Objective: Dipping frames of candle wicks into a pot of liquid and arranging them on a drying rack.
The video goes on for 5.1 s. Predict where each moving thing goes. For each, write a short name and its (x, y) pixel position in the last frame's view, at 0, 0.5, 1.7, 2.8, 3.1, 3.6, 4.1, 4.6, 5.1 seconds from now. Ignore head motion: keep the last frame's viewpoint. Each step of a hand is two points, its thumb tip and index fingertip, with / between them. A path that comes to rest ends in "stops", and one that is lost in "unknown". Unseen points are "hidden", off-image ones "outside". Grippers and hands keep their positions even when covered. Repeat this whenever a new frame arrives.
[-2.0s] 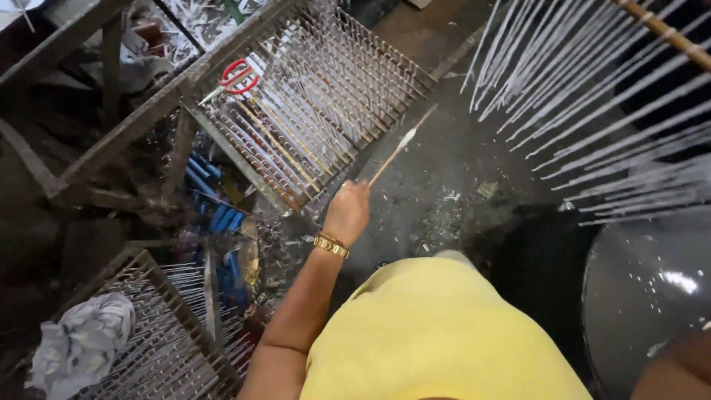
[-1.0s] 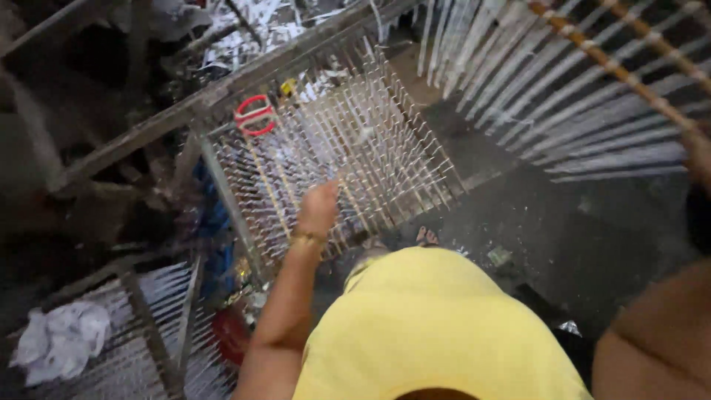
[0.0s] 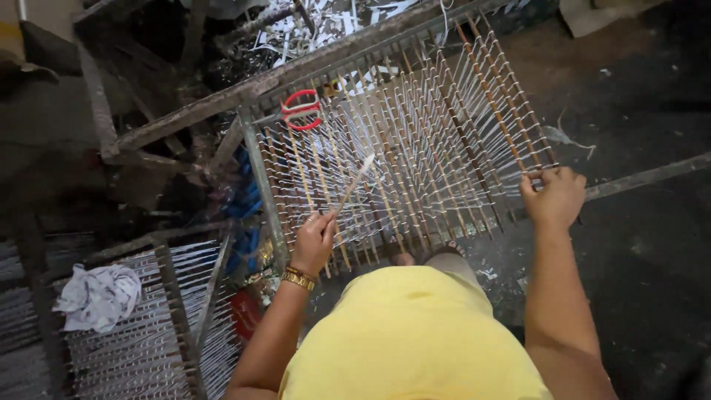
wax-coated wooden stick: (353, 186) (365, 188) (362, 180) (352, 167) (351, 175) (360, 177) (363, 179) (361, 183) (361, 187)
bunch of bamboo rods with wicks: (505, 106) (491, 107) (496, 128) stops
left hand: (332, 221)/(336, 208) (338, 229)/(341, 219) (338, 219)/(344, 208) (343, 203)/(344, 196) (344, 210)/(344, 202) (350, 215)/(349, 205) (353, 217)/(351, 206) (352, 221)/(350, 210) (352, 225)/(349, 214)
right hand: (525, 177)/(533, 175) (508, 178)/(516, 176) (542, 221)/(549, 227) (442, 4)/(447, 4) outside outside outside outside outside

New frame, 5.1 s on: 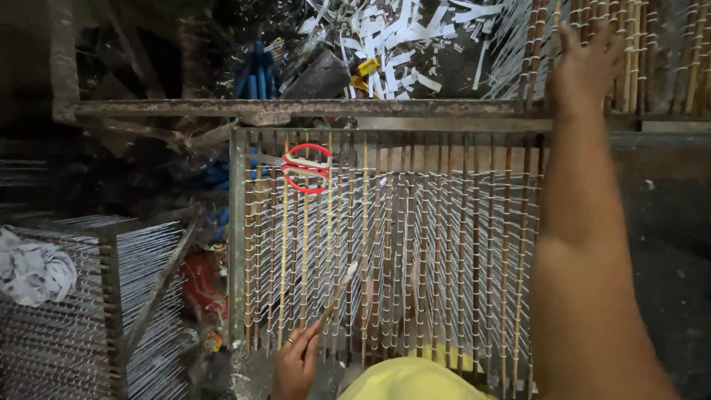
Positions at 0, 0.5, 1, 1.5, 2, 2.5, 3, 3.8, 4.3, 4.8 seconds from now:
wax-coated wooden stick: (341, 289) (342, 289) (341, 290) (337, 293) (315, 302) outside outside outside outside outside
bunch of bamboo rods with wicks: (549, 31) (549, 31) (553, 21) (545, 9) outside outside outside outside outside outside
left hand: (315, 340)/(317, 320) (315, 341)/(316, 322) (312, 340)/(314, 320) (310, 346)/(313, 326) (296, 344)/(303, 327) outside outside outside outside outside
right hand: (573, 75)/(560, 29) (567, 76)/(555, 46) (530, 51)/(538, 54) (511, 47)/(527, 54) (610, 38)/(655, 27) outside outside outside outside outside

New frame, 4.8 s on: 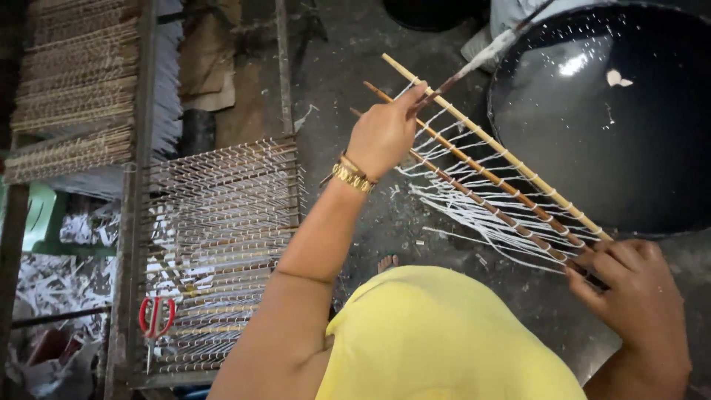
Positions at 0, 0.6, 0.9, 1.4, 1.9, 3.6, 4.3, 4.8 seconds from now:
wax-coated wooden stick: (461, 73) (509, 107) (521, 104) (511, 109) (553, 139) (441, 163) (411, 234) (414, 245)
bunch of bamboo rods with wicks: (480, 172) (526, 196) (534, 201) (558, 202) (579, 203) hidden (591, 144) (677, 86)
left hand: (411, 110)/(424, 86) (443, 137)/(469, 111) (453, 134)/(481, 102) (445, 138)/(478, 119) (477, 153)/(515, 135) (437, 190)/(436, 176) (414, 258)/(410, 252) (416, 267)/(416, 258)
right hand: (573, 274)/(577, 263) (601, 314)/(610, 309) (602, 326)/(611, 320) (618, 332)/(632, 326) (637, 339)/(655, 333) unknown

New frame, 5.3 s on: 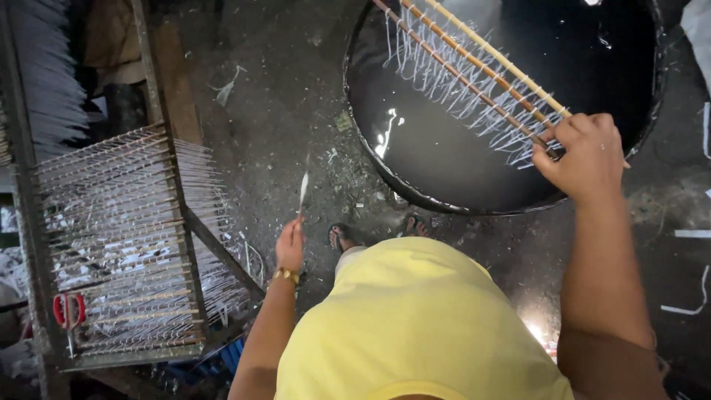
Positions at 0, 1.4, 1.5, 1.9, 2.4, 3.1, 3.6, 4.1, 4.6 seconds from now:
wax-coated wooden stick: (302, 200) (450, 136) (457, 138) (323, 156) (288, 240) (327, 153) (454, 91) (470, 96) (437, 124)
bunch of bamboo rods with wicks: (480, 72) (462, 79) (463, 78) (462, 73) (466, 79) (488, 54) outside outside outside
left hand: (298, 226)/(303, 221) (416, 166)/(430, 142) (416, 168)/(431, 143) (318, 190)/(324, 173) (285, 261)/(287, 253) (314, 185)/(320, 171) (399, 128)/(413, 104) (420, 120)/(435, 111) (369, 141)/(387, 126)
right hand: (540, 148)/(546, 138) (516, 159)/(526, 149) (516, 159)/(525, 149) (515, 154)/(523, 146) (516, 155)/(522, 146) (558, 139)/(569, 130) outside outside outside

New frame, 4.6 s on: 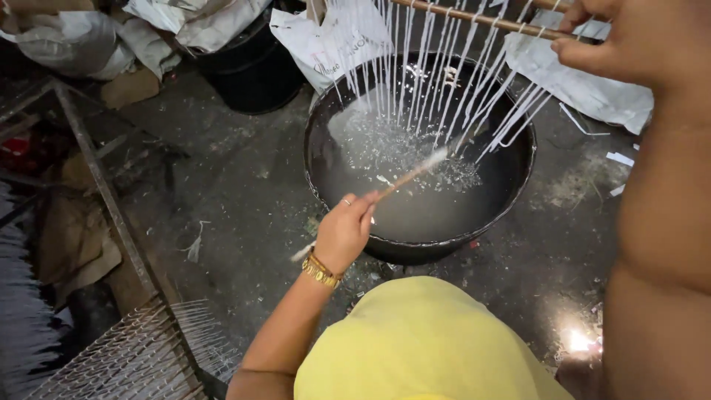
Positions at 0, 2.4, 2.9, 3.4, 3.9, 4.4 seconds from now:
wax-coated wooden stick: (411, 176) (445, 148) (427, 192) (438, 153) (461, 120) (443, 158)
bunch of bamboo rods with wicks: (483, 17) hidden hidden (474, 26) (475, 28) (476, 35)
left hand: (369, 209)/(376, 193) (399, 200)/(405, 171) (390, 219)/(395, 218) (375, 204)/(380, 180) (401, 148)/(409, 138) (385, 204)/(390, 185)

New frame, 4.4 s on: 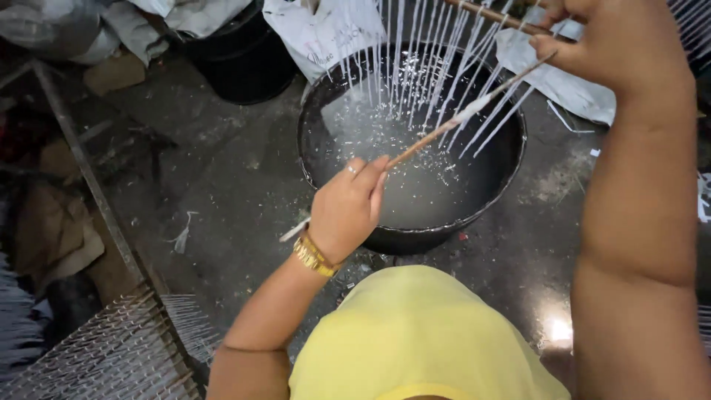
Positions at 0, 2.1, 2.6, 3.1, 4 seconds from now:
wax-coated wooden stick: (439, 131) (450, 118) (430, 177) (396, 140) (381, 177)
left hand: (381, 178)/(385, 159) (400, 158)/(404, 142) (398, 193)/(396, 199) (359, 192)/(363, 170) (346, 200)/(353, 200)

